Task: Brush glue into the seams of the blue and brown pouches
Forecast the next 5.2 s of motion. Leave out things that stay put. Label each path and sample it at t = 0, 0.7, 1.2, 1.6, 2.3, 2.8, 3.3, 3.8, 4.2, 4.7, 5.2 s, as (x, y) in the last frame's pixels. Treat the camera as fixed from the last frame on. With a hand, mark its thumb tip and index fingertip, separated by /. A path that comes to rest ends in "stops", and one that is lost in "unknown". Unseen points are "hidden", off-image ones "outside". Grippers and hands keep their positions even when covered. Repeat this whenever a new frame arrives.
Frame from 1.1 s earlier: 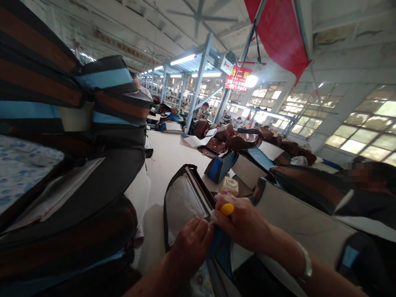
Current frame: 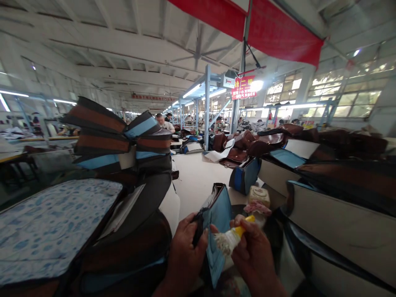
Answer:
yellow-handled glue brush: (236, 233) (232, 216) (238, 225) (358, 226) (284, 241) (249, 235) (250, 219) (268, 222) (255, 229) (253, 234) (258, 240)
pouch with plain light blue side: (215, 231) (217, 235) (226, 239) (242, 245) (215, 240) (208, 234) (210, 239) (209, 239) (211, 237) (208, 233) (208, 235)
left hand: (205, 230)/(205, 220) (208, 231)/(212, 220) (215, 233)/(218, 223) (214, 218)/(219, 212) (218, 190)/(218, 194) (214, 259)/(218, 259) (220, 248)/(222, 255) (216, 241)/(219, 245) (218, 243)/(218, 252) (229, 253)/(230, 254) (231, 257)/(233, 260)
right hand: (245, 220)/(242, 227) (233, 214)/(229, 217) (234, 221)/(232, 224) (348, 215)/(342, 213) (293, 238)/(293, 246) (258, 227)/(261, 242) (240, 216)/(240, 219) (257, 218)/(255, 221) (252, 223)/(250, 224) (245, 233)/(246, 241) (241, 237)/(246, 245)

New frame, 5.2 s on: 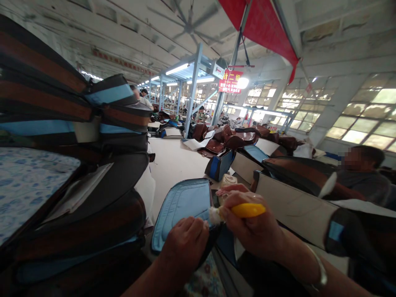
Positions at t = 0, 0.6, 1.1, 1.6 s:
yellow-handled glue brush: (235, 212) (222, 234) (199, 237) (207, 191)
pouch with plain light blue side: (186, 214) (186, 224) (186, 211) (188, 230)
left hand: (207, 231)/(208, 234) (173, 209)/(172, 206) (180, 208)/(173, 209) (184, 212)/(182, 217)
right hand: (221, 211)/(225, 217) (226, 216)/(226, 223) (205, 218)/(204, 229) (210, 180)/(210, 187)

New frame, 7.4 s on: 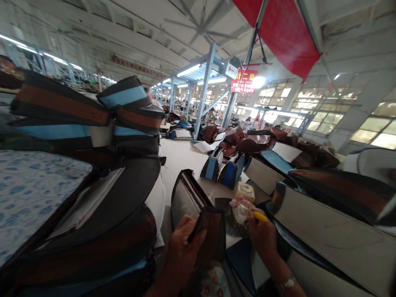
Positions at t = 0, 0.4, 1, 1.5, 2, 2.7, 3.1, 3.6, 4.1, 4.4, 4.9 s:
yellow-handled glue brush: (254, 214) (247, 216) (256, 223) (263, 229) (255, 231) (248, 262) (270, 236) (266, 246) outside (299, 241) (260, 253)
pouch with blue patterned side: (198, 217) (204, 223) (206, 224) (203, 223) (204, 223) (217, 243) (219, 253) (220, 256) (252, 251) (225, 245) (209, 241)
left hand: (205, 230)/(209, 220) (215, 232)/(221, 224) (216, 233)/(223, 229) (222, 246)/(227, 240) (221, 246)/(227, 240) (204, 254)/(202, 228) (205, 238)/(206, 228) (209, 232)/(212, 226) (222, 183)/(220, 182) (212, 175)/(212, 179) (196, 244)/(208, 235)
right hand: (250, 212)/(250, 211) (243, 215)/(239, 213) (249, 221)/(245, 217) (255, 228)/(253, 230) (254, 225)/(253, 228) (255, 244)/(252, 254) (269, 228)/(267, 229) (256, 243)/(256, 245) outside (314, 241)/(304, 239) (268, 241)/(265, 247)

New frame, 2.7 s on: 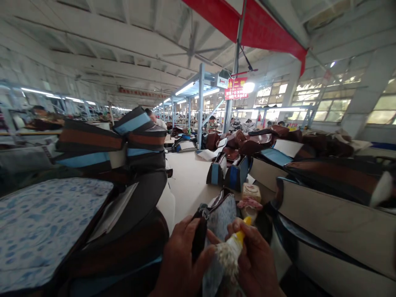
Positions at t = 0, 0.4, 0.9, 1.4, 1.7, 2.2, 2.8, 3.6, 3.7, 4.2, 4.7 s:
yellow-handled glue brush: (237, 240) (254, 218) (245, 223) (353, 217) (291, 226) (258, 240) (255, 213) (254, 227) (251, 225) (246, 213) (237, 208)
pouch with blue patterned side: (215, 231) (219, 240) (218, 242) (244, 235) (230, 240) (213, 235) (212, 235) (213, 239) (214, 236) (211, 232) (211, 231)
left hand: (205, 240)/(202, 220) (204, 227)/(207, 221) (207, 222)/(211, 219) (215, 182)/(215, 182) (212, 179)/(213, 182) (201, 236)/(213, 231) (216, 244)/(222, 250) (220, 245)/(222, 255) (221, 244)/(223, 253) (225, 249)/(229, 244) (221, 248)/(225, 243)
right hand: (241, 226)/(240, 234) (252, 212)/(252, 213) (239, 222)/(236, 222) (362, 215)/(353, 213) (302, 223)/(296, 223) (264, 230)/(262, 235) (248, 203)/(249, 207) (244, 222)/(245, 226) (245, 222)/(246, 227) (235, 214)/(240, 222) (233, 207)/(239, 214)

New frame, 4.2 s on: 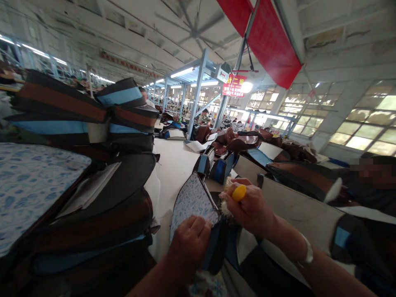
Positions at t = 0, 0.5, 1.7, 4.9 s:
yellow-handled glue brush: (234, 198) (226, 194) (219, 193) hidden
pouch with blue patterned side: (197, 214) (196, 213) (200, 221) (188, 157)
left hand: (208, 230)/(212, 225) (204, 229)/(209, 225) (194, 220)/(198, 217) unknown
right hand: (223, 198)/(228, 206) (223, 192)/(227, 199) (218, 186)/(217, 193) unknown

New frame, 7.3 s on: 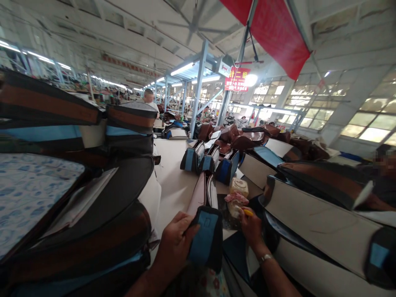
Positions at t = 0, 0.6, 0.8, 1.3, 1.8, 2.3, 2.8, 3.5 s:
yellow-handled glue brush: (245, 212) (246, 212) (251, 218) (245, 222) (261, 212) (254, 227) (253, 206) (254, 231)
blue-striped pouch with pale pink side: (204, 221) (211, 228) (209, 229) (213, 231) (212, 231) (209, 228) (209, 230) (209, 235)
left hand: (198, 224)/(201, 231) (212, 226)/(213, 234) (211, 226)/(211, 233) (215, 228)/(217, 234) (216, 230)/(218, 235) (220, 237)/(223, 230) (221, 240)/(225, 235) (201, 226)/(199, 221)
right hand: (241, 210)/(240, 210) (237, 210)/(233, 208) (244, 216)/(240, 214) (237, 217)/(233, 216) (247, 208)/(245, 206) (243, 222)/(239, 223) (243, 210)/(241, 210) (261, 219)/(258, 225)

